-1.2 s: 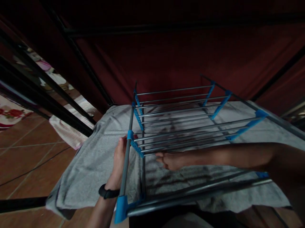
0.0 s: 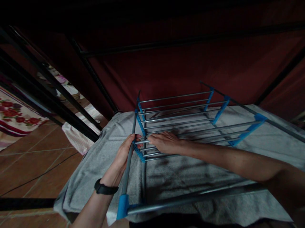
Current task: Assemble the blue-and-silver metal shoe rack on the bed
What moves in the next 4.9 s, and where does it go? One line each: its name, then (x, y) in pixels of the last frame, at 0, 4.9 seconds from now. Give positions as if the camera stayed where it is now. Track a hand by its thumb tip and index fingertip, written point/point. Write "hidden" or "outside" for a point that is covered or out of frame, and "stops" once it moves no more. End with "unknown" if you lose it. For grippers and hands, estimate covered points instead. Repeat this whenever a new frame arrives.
blue-and-silver metal shoe rack: (183, 134) (174, 133)
left hand: (135, 135)/(139, 137) (214, 187)/(222, 181)

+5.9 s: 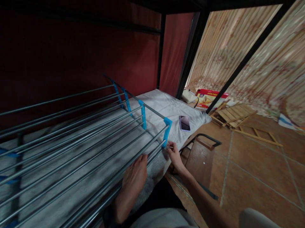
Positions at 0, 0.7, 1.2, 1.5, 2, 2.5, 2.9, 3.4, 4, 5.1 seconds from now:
left hand: (143, 163)/(147, 158) (145, 159)/(147, 150) (145, 159)/(146, 152) (144, 159)/(145, 152) (145, 160)/(146, 153) (144, 159)/(145, 152) (145, 158)/(146, 153) (147, 170)/(146, 160) (144, 164)/(147, 157) (142, 166)/(145, 157)
right hand: (167, 148)/(168, 146) (167, 137)/(165, 131) (165, 138)/(163, 133) (165, 138)/(163, 133) (165, 138)/(163, 134) (165, 139)/(162, 136) (166, 142)/(162, 137) (166, 151)/(162, 146) (163, 146)/(161, 140) (162, 145)/(162, 146)

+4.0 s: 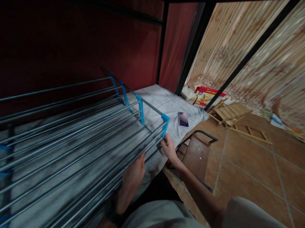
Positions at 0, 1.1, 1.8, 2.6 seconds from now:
blue-and-silver metal shoe rack: (82, 136) (83, 138) (82, 142) (84, 144)
left hand: (142, 158)/(145, 152) (140, 160)/(143, 152) (139, 161)/(143, 153) (150, 165)/(153, 158)
right hand: (161, 141)/(160, 135) (161, 140)/(161, 141) (162, 146)/(159, 142) (164, 149)/(160, 145)

